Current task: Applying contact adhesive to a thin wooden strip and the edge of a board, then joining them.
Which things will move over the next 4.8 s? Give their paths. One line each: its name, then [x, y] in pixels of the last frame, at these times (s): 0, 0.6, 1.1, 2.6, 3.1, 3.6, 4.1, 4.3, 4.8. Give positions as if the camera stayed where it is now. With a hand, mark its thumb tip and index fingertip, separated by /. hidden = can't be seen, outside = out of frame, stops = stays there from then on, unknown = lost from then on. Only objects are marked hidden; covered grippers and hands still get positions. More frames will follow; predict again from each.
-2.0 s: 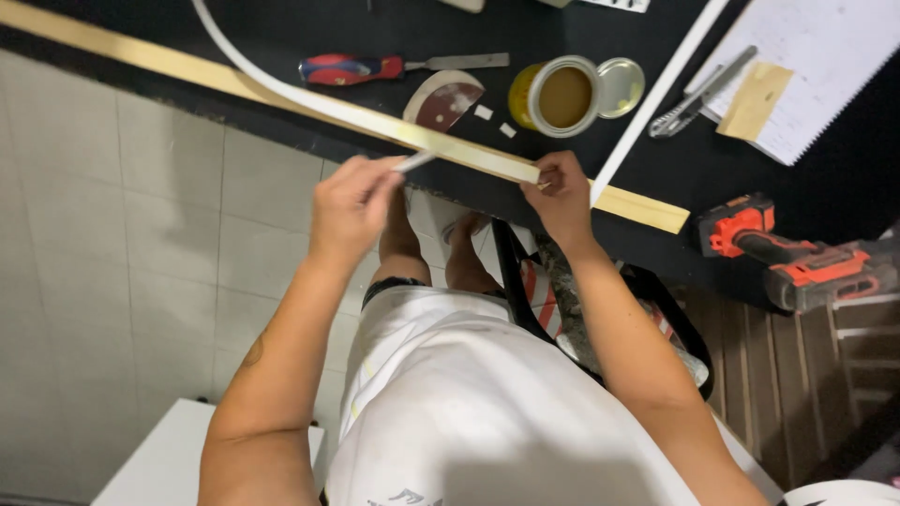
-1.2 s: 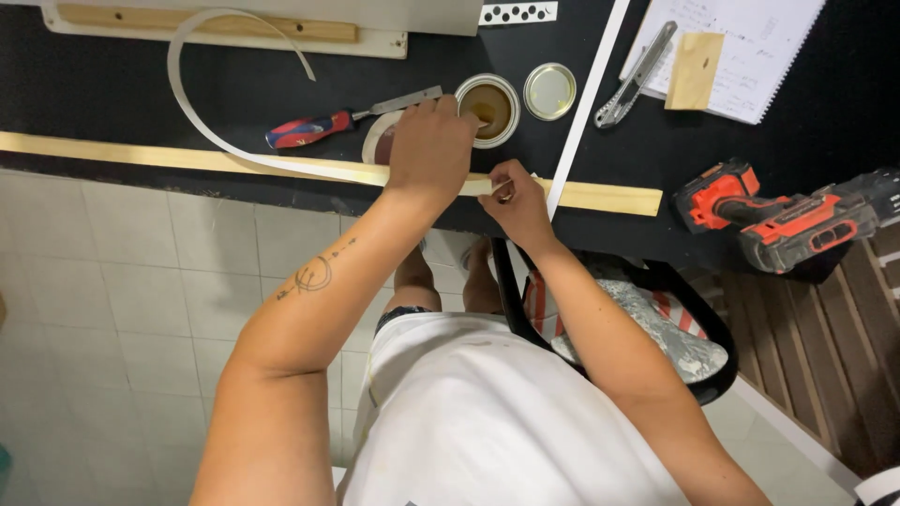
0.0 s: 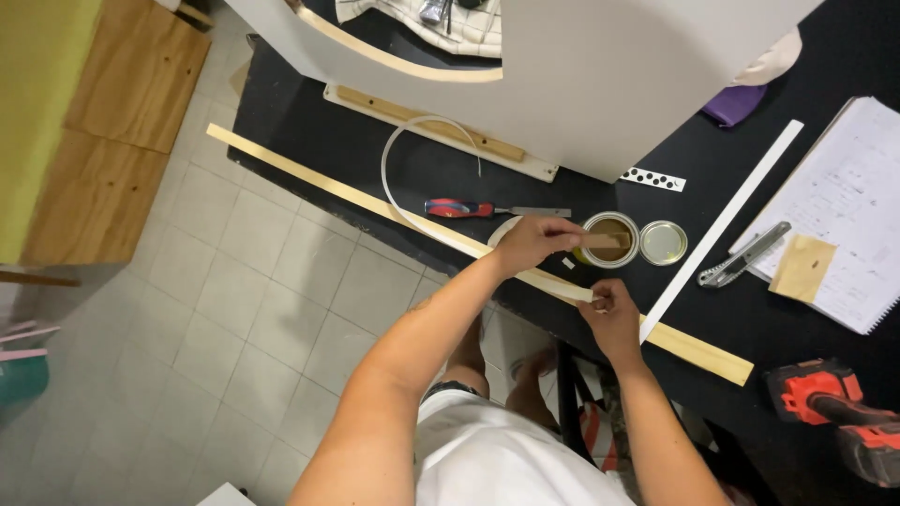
long curling white edge banding strip: [391, 200] [389, 179] [388, 177] [394, 221] [418, 249] [334, 220] [276, 198] [282, 179] [327, 198]
small flat glue spreader stick: [591, 240] [590, 238] [615, 232] [348, 176] [330, 152] [343, 125] [226, 68] [128, 28] [179, 129]
left hand: [581, 238]/[586, 230] [578, 239]/[590, 225] [608, 236]/[609, 218] [329, 192]/[360, 186] [331, 174]/[328, 168] [341, 132]/[342, 124] [226, 73]/[243, 82] [177, 64]/[154, 48] [207, 132]/[206, 136]
right hand: [581, 301]/[595, 290] [579, 305]/[591, 291] [580, 302]/[590, 289] [505, 213]/[510, 215] [504, 152]/[513, 154] [381, 137]/[392, 143] [309, 152]/[323, 87] [312, 196]/[320, 175] [338, 220]/[337, 195]

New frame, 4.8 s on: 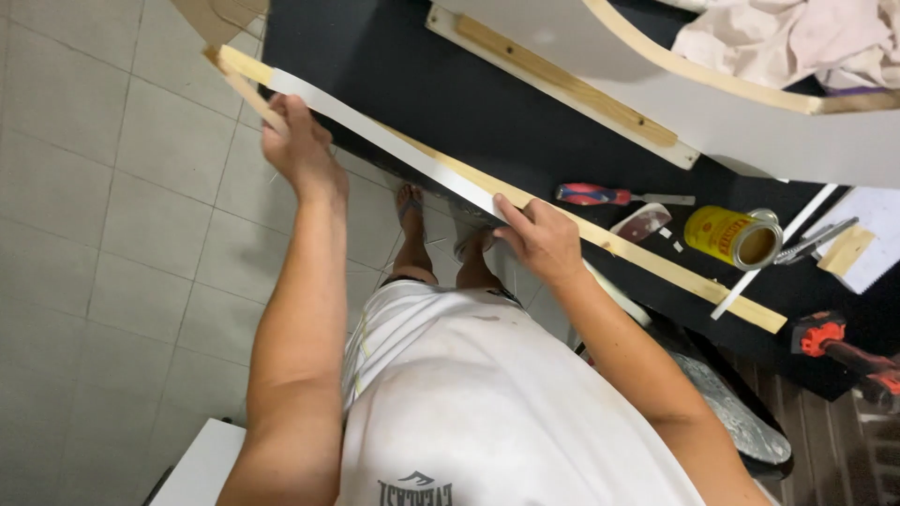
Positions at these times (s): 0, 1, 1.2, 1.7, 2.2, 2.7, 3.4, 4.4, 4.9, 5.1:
long curling white edge banding strip: [499, 208] [507, 197] [499, 193] [496, 189] [488, 183] [485, 182] [485, 184] [497, 187] stops
small flat glue spreader stick: [246, 91] [274, 101] [267, 121] [295, 117] [299, 110] [296, 109] [332, 126] [365, 141] [306, 104] [341, 119]
left hand: [294, 97]/[288, 102] [308, 100]/[305, 105] [287, 133]/[297, 129] [292, 135]/[298, 123] [292, 133]/[291, 108] [294, 133]/[282, 108] [324, 152]/[321, 124] [353, 166]/[354, 137] [301, 128]/[295, 105] [333, 147]/[329, 120]
right hand: [496, 227]/[500, 199] [402, 162]/[378, 139] [405, 159]/[369, 131] [416, 162]/[370, 129] [413, 158]/[367, 127] [416, 151]/[364, 125] [412, 162]/[390, 145] [427, 168]/[401, 151] [448, 175]/[407, 150] [449, 174]/[407, 149]

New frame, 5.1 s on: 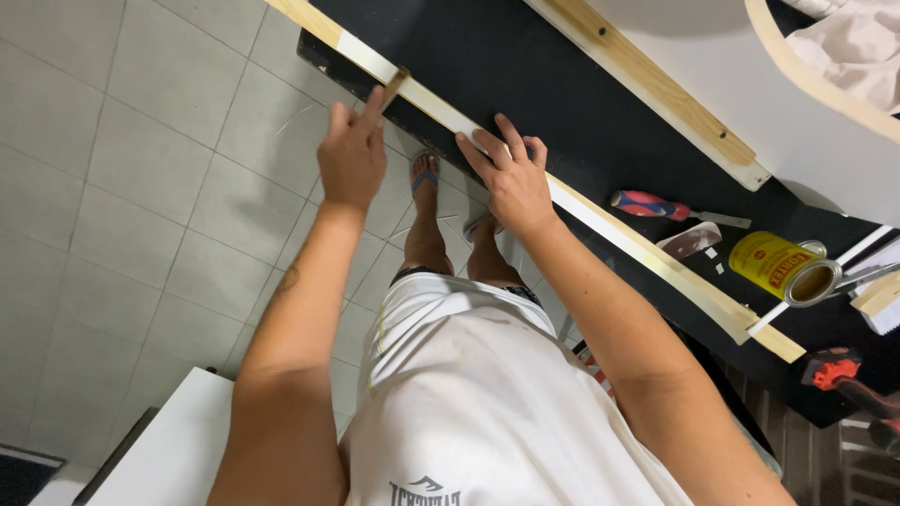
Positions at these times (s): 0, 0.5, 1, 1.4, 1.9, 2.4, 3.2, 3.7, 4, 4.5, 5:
long curling white edge banding strip: [555, 193] [559, 194] [579, 205] [553, 185] [554, 189] [548, 184] [553, 190] [555, 194] [557, 193] [552, 192] [550, 188]
small flat glue spreader stick: [391, 90] [440, 127] [499, 175] [468, 155] [475, 162] [455, 147] [514, 187] [531, 201] [557, 214] [571, 226] [588, 237]
left hand: [377, 120]/[378, 90] [422, 157]/[433, 127] [478, 196]/[494, 170] [452, 181]/[465, 151] [455, 188]/[472, 158] [434, 182]/[447, 147] [494, 208]/[510, 184] [510, 219]/[530, 196] [534, 229]/[561, 208] [545, 241]/[569, 223] [568, 250]/[583, 233]
right hand: [502, 169]/[462, 136] [535, 184]/[516, 170] [549, 191]/[534, 179] [550, 193]/[535, 181] [563, 204]/[552, 198] [564, 203]/[551, 197] [581, 214]/[565, 207] [614, 240]/[601, 231] [616, 240]/[603, 233] [620, 245]/[607, 235] [637, 261]/[630, 249]

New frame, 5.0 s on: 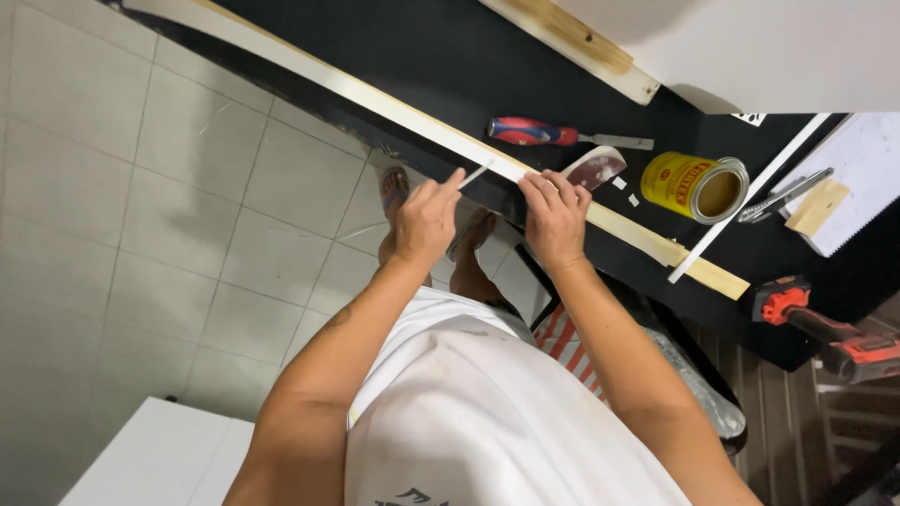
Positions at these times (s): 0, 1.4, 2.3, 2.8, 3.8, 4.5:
long curling white edge banding strip: [422, 125] [429, 131] [433, 132] [433, 129] [434, 128] [440, 129]
small flat glue spreader stick: [472, 176] [398, 152] [482, 177] [460, 163] [493, 187] [491, 172]
left hand: [456, 194]/[464, 171] [393, 168]/[396, 163] [452, 197]/[475, 178] [442, 192]/[452, 169] [470, 205]/[489, 184] [467, 201]/[491, 176]
right hand: [533, 196]/[520, 182] [533, 189]/[521, 179] [529, 195]/[521, 181] [559, 196]/[575, 179] [558, 203]/[560, 187] [557, 203]/[558, 185]

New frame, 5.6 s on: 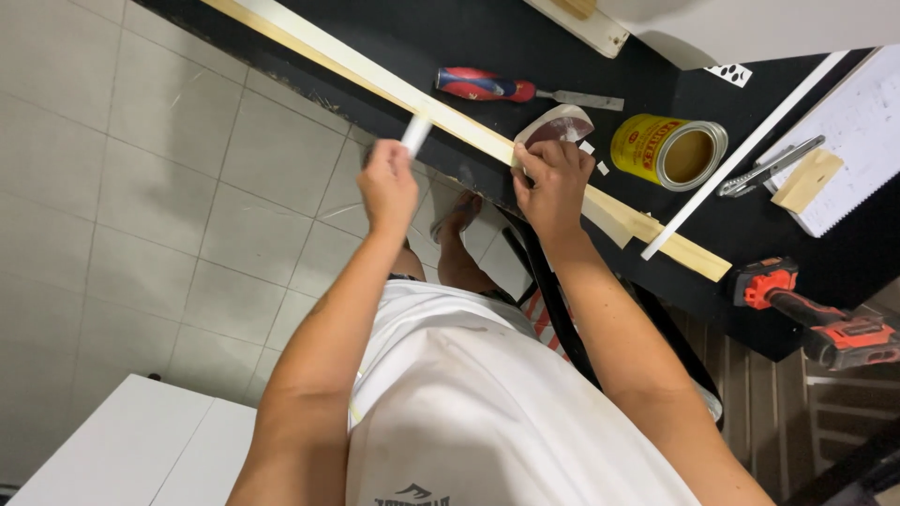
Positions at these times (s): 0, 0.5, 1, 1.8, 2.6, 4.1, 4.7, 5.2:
long curling white edge banding strip: [382, 82] [379, 79] [377, 78] [373, 78] [357, 68] [394, 81] [441, 94] [440, 91]
small flat glue spreader stick: [415, 135] [410, 134] [437, 144] [439, 147] [415, 137] [658, 153] [657, 146] [726, 154]
left hand: [404, 155]/[409, 156] [397, 148]/[400, 151] [426, 156]/[427, 159] [426, 160]/[429, 158] [404, 147]/[407, 143] [647, 154]/[635, 152] [649, 163]/[658, 136] [718, 179]/[728, 134]
right hand: [517, 170]/[517, 150] [516, 169]/[516, 151] [517, 168]/[517, 152] [518, 169]/[518, 154] [517, 166]/[516, 158] [527, 156]/[525, 156] [544, 157]/[534, 169] [555, 149]/[541, 166]

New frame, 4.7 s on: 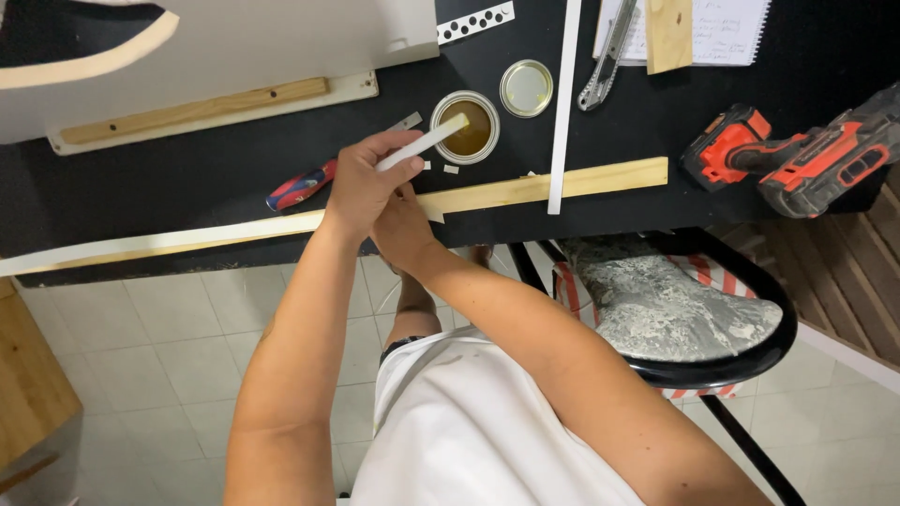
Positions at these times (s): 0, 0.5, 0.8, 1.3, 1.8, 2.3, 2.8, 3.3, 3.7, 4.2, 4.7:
long curling white edge banding strip: [225, 233] [214, 236] [178, 242] [198, 240] [203, 239] [200, 237] [205, 237] [200, 236] [197, 235] [219, 230] [233, 220]
small flat glue spreader stick: [423, 142] [412, 134] [379, 97] [228, 224] [265, 245] [282, 243] [274, 244] [269, 243] [276, 245] [227, 250] [208, 256]
left hand: [426, 159]/[420, 133] [417, 158]/[406, 117] [345, 180]/[328, 89] [234, 259]/[216, 232] [275, 265]/[256, 251] [293, 263]/[273, 247] [283, 264]/[281, 255] [284, 263]/[262, 246] [292, 264]/[266, 248] [242, 267]/[217, 253] [226, 272]/[198, 258]
right hand: [362, 208]/[367, 219] [359, 198]/[364, 216] [378, 210]/[370, 215] [377, 223]/[369, 216] [382, 222]/[380, 221] [381, 219]/[373, 215] [378, 217]/[369, 214] [379, 216]/[371, 214] [373, 216]/[365, 212] [380, 216]/[372, 215] [378, 210]/[374, 211]

